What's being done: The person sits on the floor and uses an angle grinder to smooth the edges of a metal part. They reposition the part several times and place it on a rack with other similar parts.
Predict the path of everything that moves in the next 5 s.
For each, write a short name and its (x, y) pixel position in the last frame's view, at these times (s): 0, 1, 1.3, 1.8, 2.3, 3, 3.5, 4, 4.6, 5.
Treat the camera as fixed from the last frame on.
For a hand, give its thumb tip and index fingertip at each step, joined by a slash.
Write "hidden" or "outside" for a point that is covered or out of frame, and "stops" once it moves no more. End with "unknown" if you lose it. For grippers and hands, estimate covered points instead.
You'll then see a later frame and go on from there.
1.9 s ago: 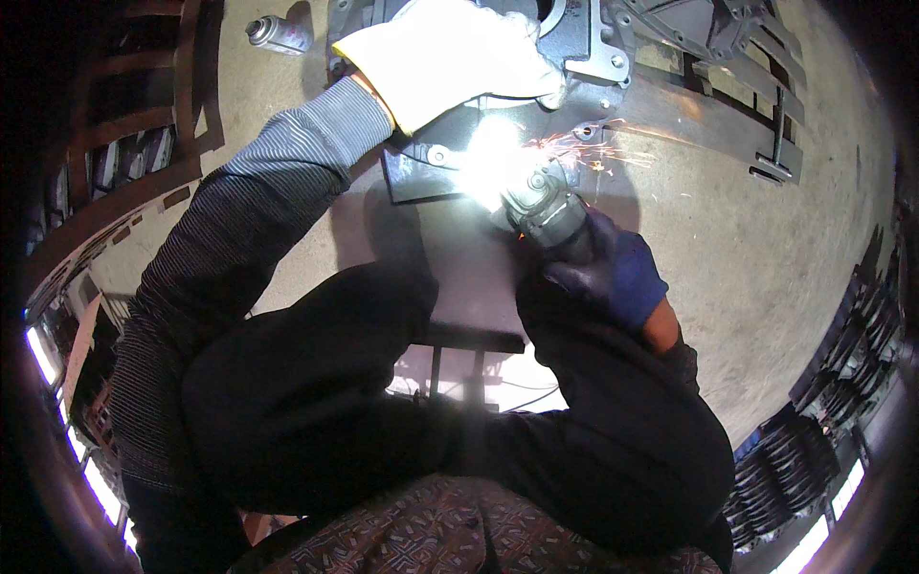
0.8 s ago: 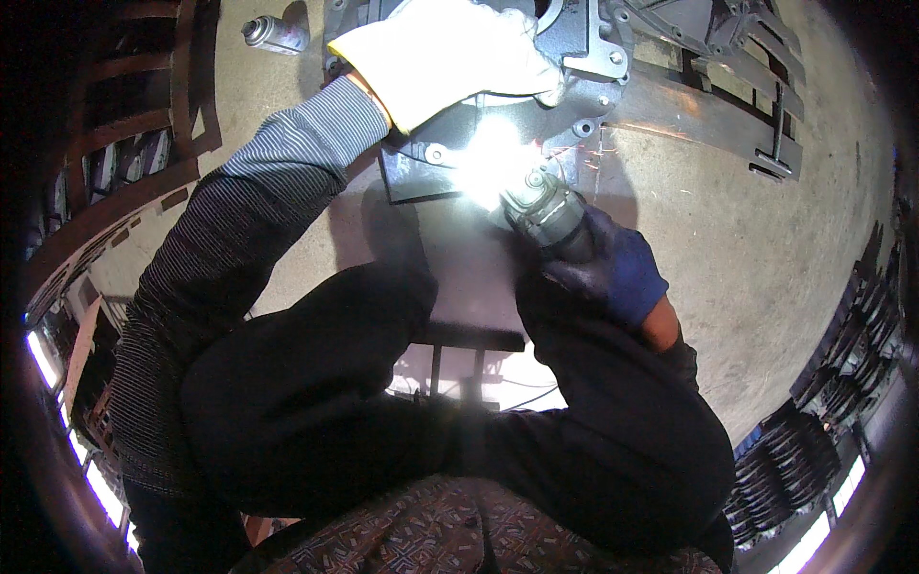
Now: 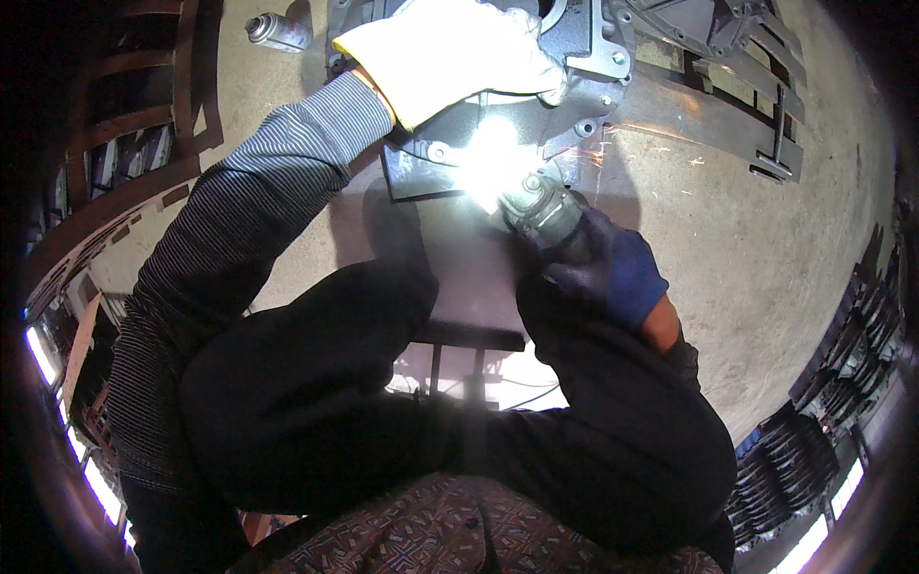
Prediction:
angle grinder: (543, 212) (543, 219) (539, 218) (542, 215) (556, 222) (567, 220) (591, 215) (573, 216) (571, 208) (579, 212)
round gray metal housing: (484, 50) (490, 48) (488, 48) (486, 47) (483, 45) (484, 44) (489, 48) (492, 43) (498, 44) (507, 46)
left hand: (483, 17)/(546, 29) (552, 67)/(567, 69) (535, 70)/(537, 56) (520, 76)/(512, 49) (511, 69)/(511, 47) (496, 65)/(494, 28) (544, 73)/(565, 63) (514, 84)/(529, 59) (546, 88)/(574, 75) (555, 89)/(588, 81)
right hand: (550, 269)/(571, 206) (551, 279)/(572, 214) (550, 278)/(568, 214) (552, 274)/(572, 210) (560, 285)/(582, 224) (571, 284)/(593, 231) (585, 276)/(610, 224) (574, 278)/(597, 219) (565, 268)/(593, 210) (573, 270)/(604, 217)

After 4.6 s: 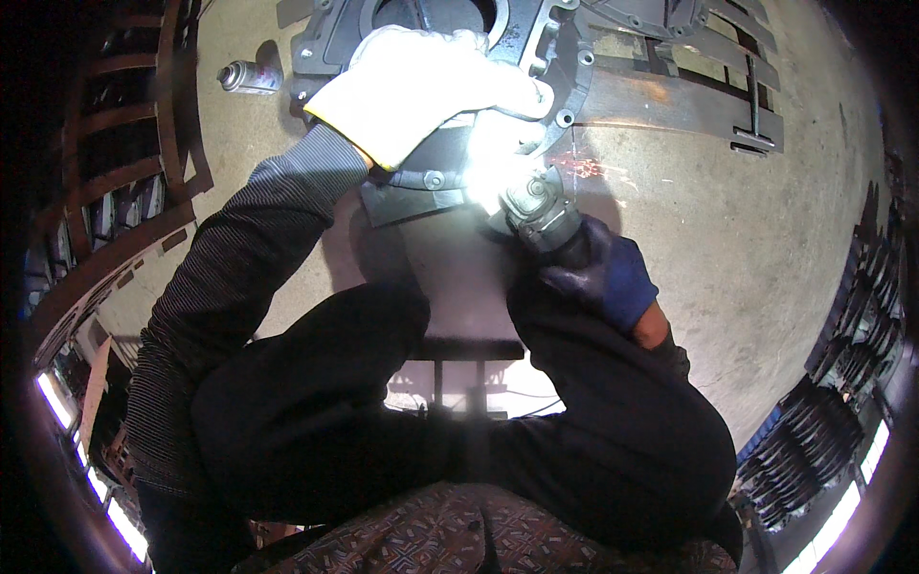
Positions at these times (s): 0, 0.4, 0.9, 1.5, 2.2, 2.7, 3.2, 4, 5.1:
angle grinder: (544, 214) (553, 217) (556, 221) (560, 224) (554, 213) (554, 214) (573, 221) (560, 212) (572, 217)
left hand: (495, 101)/(522, 83) (503, 101)/(537, 87) (496, 93)/(531, 77) (502, 104)/(539, 80) (501, 96)/(531, 79) (490, 87)/(508, 67) (495, 85)/(497, 60) (505, 97)/(520, 72) (512, 101)/(520, 71)
right hand: (545, 273)/(568, 212) (553, 275)/(580, 218) (552, 272)/(577, 217) (557, 278)/(584, 221) (551, 269)/(580, 218) (553, 267)/(577, 220) (568, 278)/(592, 227) (556, 263)/(577, 226) (564, 271)/(592, 224)

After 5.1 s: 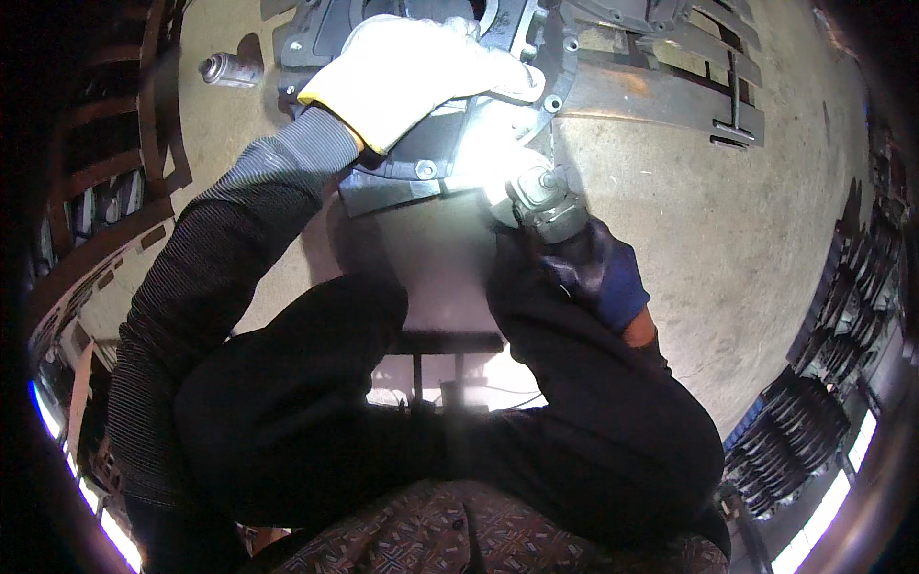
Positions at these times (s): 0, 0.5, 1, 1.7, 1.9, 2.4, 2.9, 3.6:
left hand: (491, 90)/(501, 61) (491, 89)/(508, 64) (493, 94)/(489, 54) (486, 81)/(503, 62) (482, 79)/(489, 56) (475, 73)/(489, 47) (493, 86)/(495, 52) (496, 94)/(497, 59)

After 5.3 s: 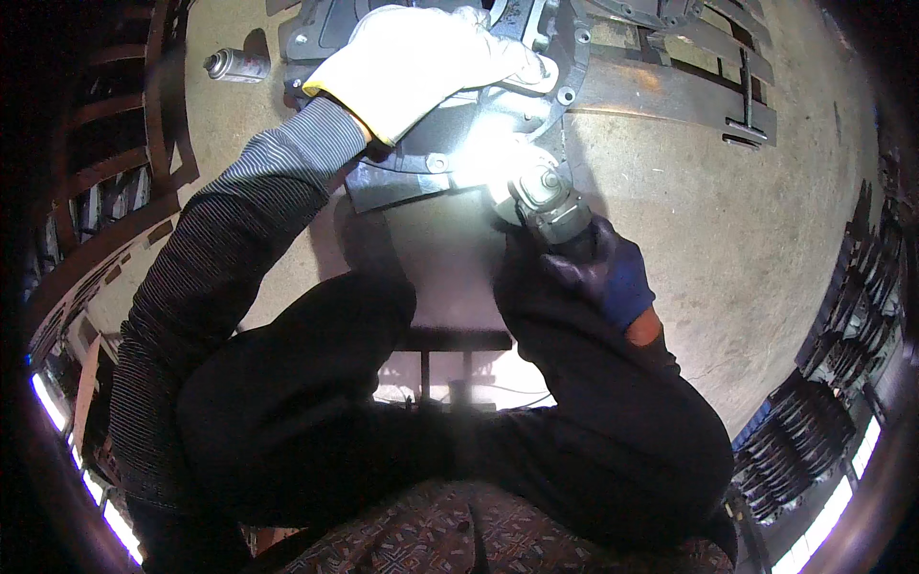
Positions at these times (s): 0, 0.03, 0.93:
left hand: (480, 66)/(486, 38) (477, 64)/(484, 37) (459, 65)/(481, 36)

